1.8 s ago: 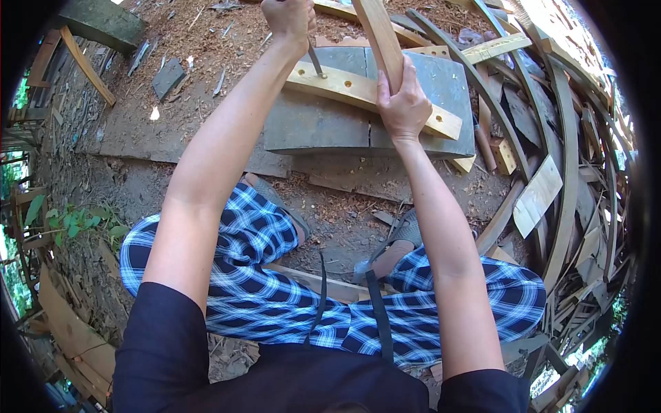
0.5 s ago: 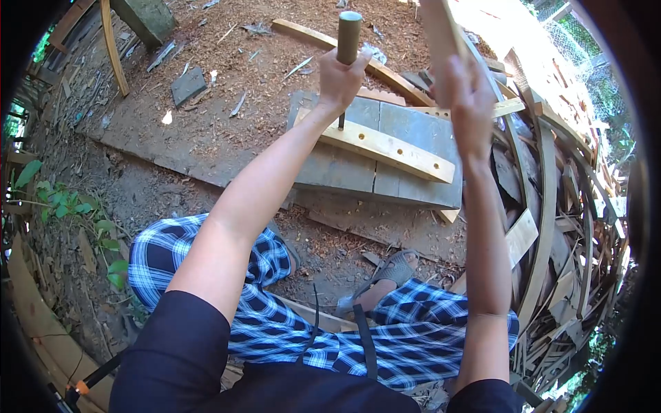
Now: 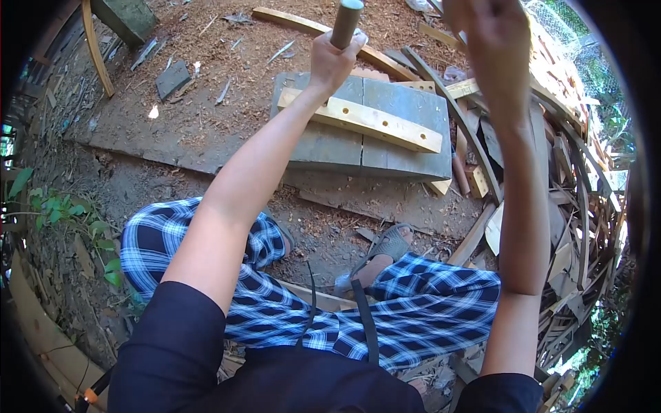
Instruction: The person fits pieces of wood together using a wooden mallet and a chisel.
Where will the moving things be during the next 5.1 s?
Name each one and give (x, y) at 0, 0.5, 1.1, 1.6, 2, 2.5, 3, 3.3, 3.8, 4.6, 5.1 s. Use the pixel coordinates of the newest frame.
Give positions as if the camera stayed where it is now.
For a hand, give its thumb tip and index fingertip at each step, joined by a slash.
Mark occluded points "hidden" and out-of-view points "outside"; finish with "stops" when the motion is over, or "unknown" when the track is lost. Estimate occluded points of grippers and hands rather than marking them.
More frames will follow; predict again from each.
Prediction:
chisel with round wooden handle: (337, 47) (337, 50) (347, 40) (309, 35) (261, 62) (302, 34) (301, 39) (309, 46) (332, 44) (341, 48) (322, 35)
thick wooden stick mallet: (467, 10) (388, 76) (380, 96) (381, 100) (379, 101) (377, 102) (376, 101) (363, 113) (444, 0) (421, 48) (373, 85)
pale wooden plank with drilled holes: (365, 119) (365, 118) (362, 119) (368, 127) (364, 122) (365, 120) (365, 119) (353, 137) (349, 142) (349, 142) (346, 131)
left hand: (364, 39)/(358, 50) (367, 38)/(357, 53) (373, 21)/(363, 34) (322, 7)/(312, 18) (230, 44)/(245, 45) (287, 4)/(278, 10) (295, 7)/(279, 9) (302, 9)/(289, 12) (349, 19)/(333, 21) (360, 24)/(345, 28) (333, 5)/(328, 15)
right hand: outside (392, 99)/(408, 81) (381, 122)/(400, 107) (379, 128)/(399, 113) (377, 130)/(397, 115) (376, 133)/(397, 116) (376, 133)/(395, 117) (363, 148)/(384, 129) outside (412, 57)/(415, 56) (353, 112)/(382, 106)

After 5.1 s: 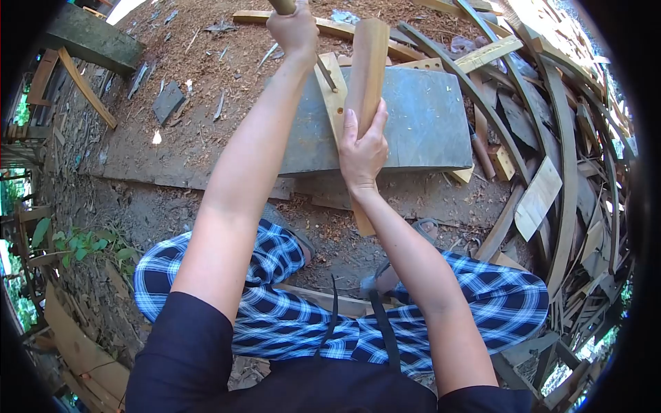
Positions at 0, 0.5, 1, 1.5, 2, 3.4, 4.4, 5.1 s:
chisel with round wooden handle: (299, 31) (273, 86) (280, 30) (298, 32) (308, 32) (299, 33) (311, 68) (328, 70)
thick wooden stick mallet: (366, 77) (361, 78) (358, 77) (358, 77) (370, 81) (371, 99) (381, 53) (377, 52)
pale wooden plank with drilled holes: (344, 134) (342, 135) (342, 138) (342, 137) (350, 148) (343, 144) (362, 108) (363, 108)
left hand: outside/(299, 8) (245, 66)/(256, 75) outside/(279, 7) outside/(296, 7) outside/(309, 6) outside/(275, 6) (308, 17)/(307, 31) (315, 12)/(324, 40)
right hand: (348, 113)/(381, 99) (346, 114)/(380, 98) (345, 114)/(378, 95) (346, 113)/(377, 95) (370, 100)/(367, 101) (346, 144)/(377, 130) (378, 81)/(400, 66) (377, 81)/(396, 69)

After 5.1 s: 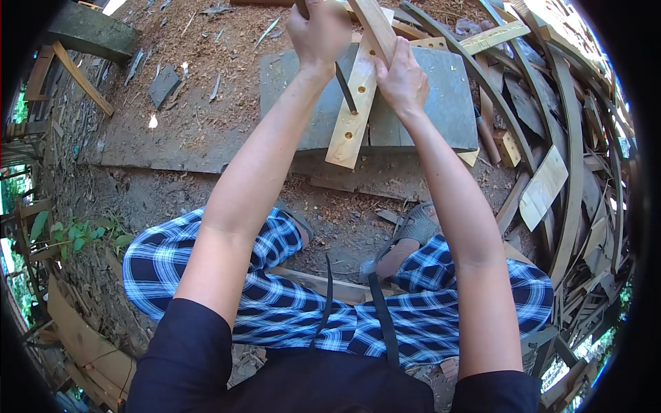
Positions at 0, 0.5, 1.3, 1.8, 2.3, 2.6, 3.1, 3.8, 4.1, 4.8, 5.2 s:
chisel with round wooden handle: (323, 43) (329, 42) (364, 51) (358, 53) (355, 51) (355, 50) (328, 38) (298, 52) (325, 107) (316, 108) (333, 88)
thick wooden stick mallet: (377, 28) (377, 29) (395, 38) outside (471, 10) outside (348, 44) (338, 36) (334, 34) (364, 43) (410, 62)
pale wooden plank with drilled holes: (362, 85) (363, 85) (361, 110) (375, 149) (375, 149) (365, 95) (362, 90) (361, 86) (361, 100) (380, 92) (376, 123)
left hand: outside/(319, 13) outside/(328, 4) (398, 20)/(372, 26) (389, 19)/(364, 26) (387, 21)/(364, 21) (386, 21)/(363, 19) (345, 2)/(334, 11) (316, 4)/(310, 26) (387, 100)/(344, 95) (344, 112)/(352, 81) (344, 91)/(376, 79)
right hand: (378, 57)/(398, 45) (377, 58)/(398, 44) (389, 49)/(407, 39) (456, 44)/(471, 21) outside (358, 45)/(375, 27) (345, 58)/(358, 41) (343, 57)/(358, 39) (343, 57)/(360, 34) (376, 60)/(388, 45) (406, 90)/(426, 86)

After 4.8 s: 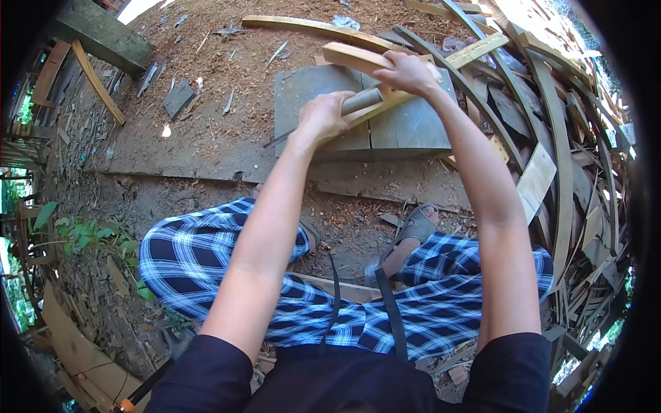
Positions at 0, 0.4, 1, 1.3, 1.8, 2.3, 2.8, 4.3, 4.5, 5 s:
chisel with round wooden handle: (324, 117) (338, 100) (335, 37) (344, 38) (355, 41) (368, 36) (363, 40) (301, 52) (299, 43) (350, 39)
thick wooden stick mallet: (364, 61) (402, 76) (405, 76) (406, 75) (407, 76) (411, 55) outside (406, 80) (404, 86) (405, 90)
pale wooden plank with drilled holes: (378, 102) (375, 129) (375, 127) (375, 127) (375, 127) (375, 127) (375, 127) (373, 118) (374, 129) (373, 130)
left hand: (349, 119)/(355, 93) (348, 102)/(374, 91) outside/(332, 12) outside/(344, 13) (368, 0)/(350, 5) (394, 13)/(373, 18) (390, 18)/(369, 22) (281, 30)/(293, 37) (277, 22)/(278, 30) (351, 2)/(345, 10)
right hand: (374, 75)/(383, 63) (400, 100)/(417, 96) (409, 86)/(412, 93) (408, 85)/(409, 95) (406, 86)/(409, 95) (416, 64)/(421, 72) outside (389, 98)/(417, 95) (393, 99)/(415, 98) (394, 101)/(413, 101)

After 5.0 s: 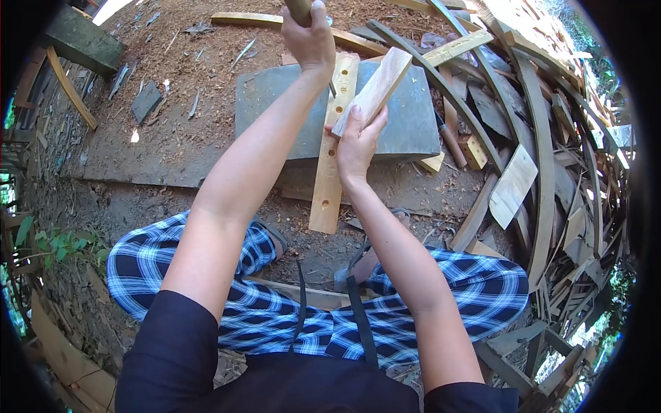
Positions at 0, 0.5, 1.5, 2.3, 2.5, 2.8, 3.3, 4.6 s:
chisel with round wooden handle: (312, 38) (313, 41) (343, 44) (342, 36) (333, 34) (296, 39) (265, 94) (259, 118)
thick wooden stick mallet: (373, 93) (374, 91) (368, 88) outside (420, 8) (361, 85) (362, 83) (364, 76)
pale wooden plank with drilled holes: (334, 139) (335, 136) (337, 137) (337, 137) (337, 137) (334, 137) (333, 137) (348, 121)
left hand: outside/(308, 7) (314, 1)/(311, 11) (356, 18)/(345, 18) (358, 11)/(346, 16) (345, 8)/(334, 13) (293, 10)/(284, 14) (240, 80)/(250, 84) (240, 79)/(252, 98)
right hand: (359, 106)/(382, 104) (359, 106)/(383, 104) (368, 96)/(393, 90) outside (406, 23)/outside (355, 95)/(376, 88) (354, 96)/(372, 88) (354, 89)/(376, 80)

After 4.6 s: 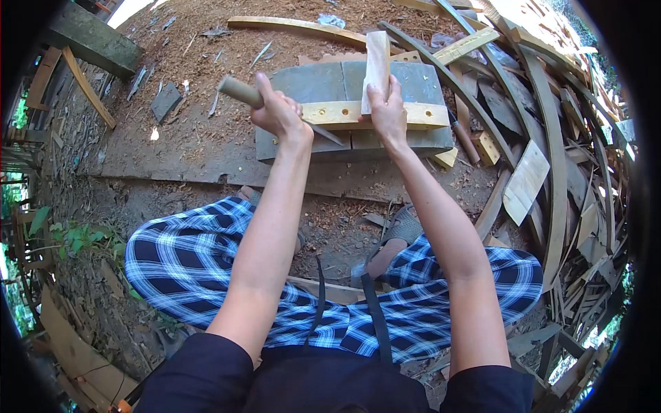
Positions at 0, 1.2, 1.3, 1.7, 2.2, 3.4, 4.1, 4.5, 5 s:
chisel with round wooden handle: (279, 112) (298, 56) (299, 57) (300, 58) (307, 59) (292, 58) (297, 61) (312, 56) (314, 63)
thick wooden stick mallet: (377, 73) (374, 72) (374, 73) (374, 72) (374, 72) (375, 73) (374, 72) outside (377, 16)
left hand: (261, 75)/(273, 93) (309, 10)/(303, 39) (312, 11)/(305, 41) (314, 13)/(310, 42) (320, 15)/(316, 42) (283, 19)/(301, 47) (296, 21)/(308, 49) (328, 37)/(324, 46) (331, 45)/(327, 53)
right hand: (369, 85)/(389, 77) (371, 87)/(385, 77) (370, 87)/(385, 78) (369, 87)/(385, 77) (369, 87)/(385, 78) (370, 87)/(384, 78) (369, 88)/(385, 78) outside unknown

